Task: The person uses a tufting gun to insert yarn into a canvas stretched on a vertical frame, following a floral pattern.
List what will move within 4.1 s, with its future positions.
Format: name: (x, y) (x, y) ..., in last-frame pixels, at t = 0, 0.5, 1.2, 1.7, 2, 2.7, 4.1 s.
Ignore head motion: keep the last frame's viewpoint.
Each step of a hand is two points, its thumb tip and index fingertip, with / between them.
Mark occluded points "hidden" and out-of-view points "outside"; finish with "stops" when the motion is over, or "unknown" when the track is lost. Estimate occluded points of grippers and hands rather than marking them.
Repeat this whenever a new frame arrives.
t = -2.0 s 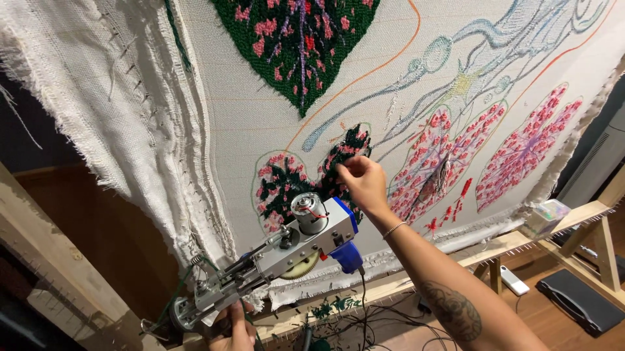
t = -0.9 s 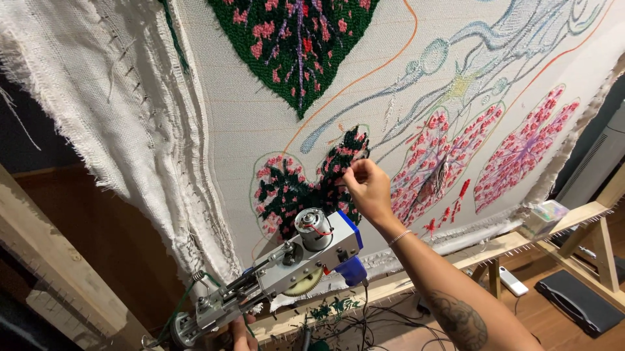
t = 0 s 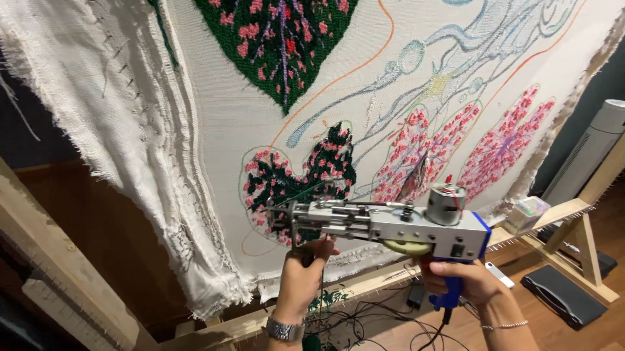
silver and blue tufting gun: (400, 228) (423, 229) (451, 208) (424, 153) (319, 141) (319, 168) (358, 201)
green yarn strand: (323, 278) (349, 276) (366, 258) (366, 240) (351, 234) (320, 212) (306, 271)
left hand: (327, 248)/(334, 244) (354, 243)/(361, 237) (379, 213)/(387, 215) (342, 180)/(350, 184) (269, 177)/(280, 181) (266, 201)/(277, 201) (301, 225)/(307, 223)
right hand: (434, 268)/(429, 272) (466, 275)/(445, 269) (513, 258)/(469, 251) (380, 302)/(386, 308) (476, 317)/(476, 309) outside/(624, 32) (402, 186)/(396, 181)

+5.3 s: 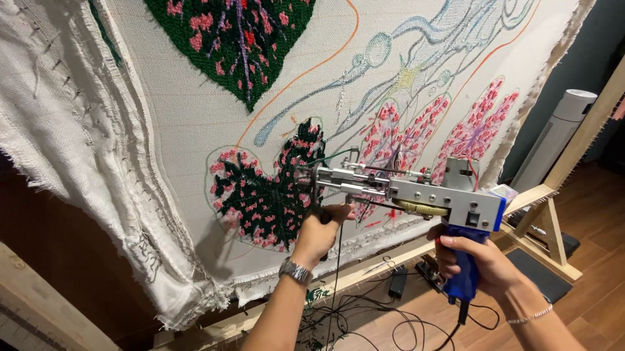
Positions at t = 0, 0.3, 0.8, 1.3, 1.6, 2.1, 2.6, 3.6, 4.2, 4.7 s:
silver and blue tufting gun: (415, 195) (417, 194) (403, 189) (394, 181) (391, 183) (376, 186) (376, 186) (382, 188) (415, 199) (435, 194)
green yarn strand: (338, 263) (347, 254) (334, 248) (333, 244) (332, 245) (327, 242) (328, 238) (327, 233) (340, 248) (374, 243)
left hand: (347, 209)/(353, 207) (357, 199)/(358, 216) (346, 191)/(346, 208) (341, 185)/(337, 202) (343, 185)/(333, 198) (335, 184)/(335, 190) (334, 186)/(334, 187) (335, 185)/(335, 185) (358, 196)/(360, 200) (301, 160)/(288, 162)
right hand: (445, 240)/(432, 240) (440, 242)/(431, 240) (423, 237)/(414, 234) (413, 228)/(404, 224) (407, 229)/(400, 225) (388, 228)/(384, 220) (386, 231)/(384, 227) (392, 234)/(385, 229) (435, 250)/(424, 241) (444, 252)/(426, 238)

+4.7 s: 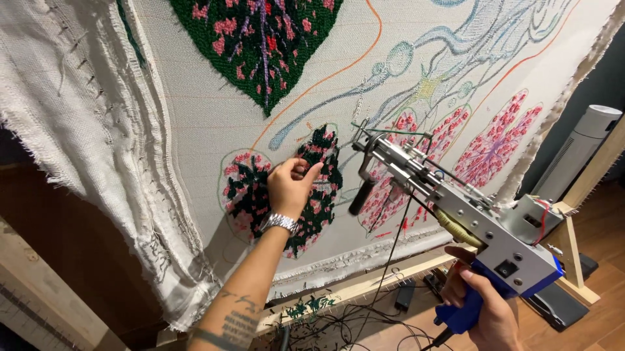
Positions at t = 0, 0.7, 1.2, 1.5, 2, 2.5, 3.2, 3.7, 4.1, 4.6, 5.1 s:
silver and blue tufting gun: (459, 210) (451, 221) (454, 228) (453, 232) (443, 232) (442, 238) (440, 247) (429, 255) (395, 240) (393, 238) (381, 235)
green yarn strand: (391, 255) (386, 261) (391, 264) (392, 264) (385, 265) (372, 271) (363, 283) (359, 299) (325, 314) (322, 328) (313, 330)
left hand: (321, 165)/(306, 166) (295, 169)/(293, 168) (333, 163)/(324, 160) (322, 161)/(319, 161) (358, 220)/(347, 210) (369, 231)/(367, 216) (361, 244)/(358, 226) (353, 263)/(356, 258) (331, 265)/(329, 275) (328, 271)/(338, 282) (319, 269)/(331, 268)
right hand: (467, 271)/(446, 255) (457, 282)/(439, 262) (456, 286)/(438, 269) (456, 290)/(439, 274) (484, 282)/(448, 265) (488, 287)/(450, 266) (505, 291)/(447, 277) (496, 296)/(434, 295) (467, 258)/(414, 270) (466, 247)/(416, 266) (454, 243)/(405, 267)

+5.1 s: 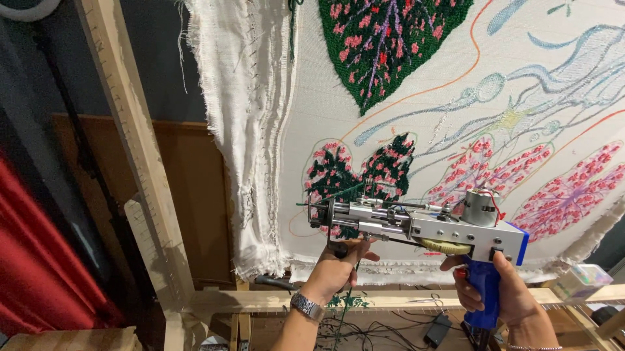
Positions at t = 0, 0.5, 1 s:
silver and blue tufting gun: (430, 230) (438, 229) (442, 237)
left hand: (367, 242)/(376, 246) (375, 251)/(383, 253) (375, 252)/(370, 261)
right hand: (502, 254)/(445, 268) (515, 255)/(454, 266) (517, 266)/(455, 273)

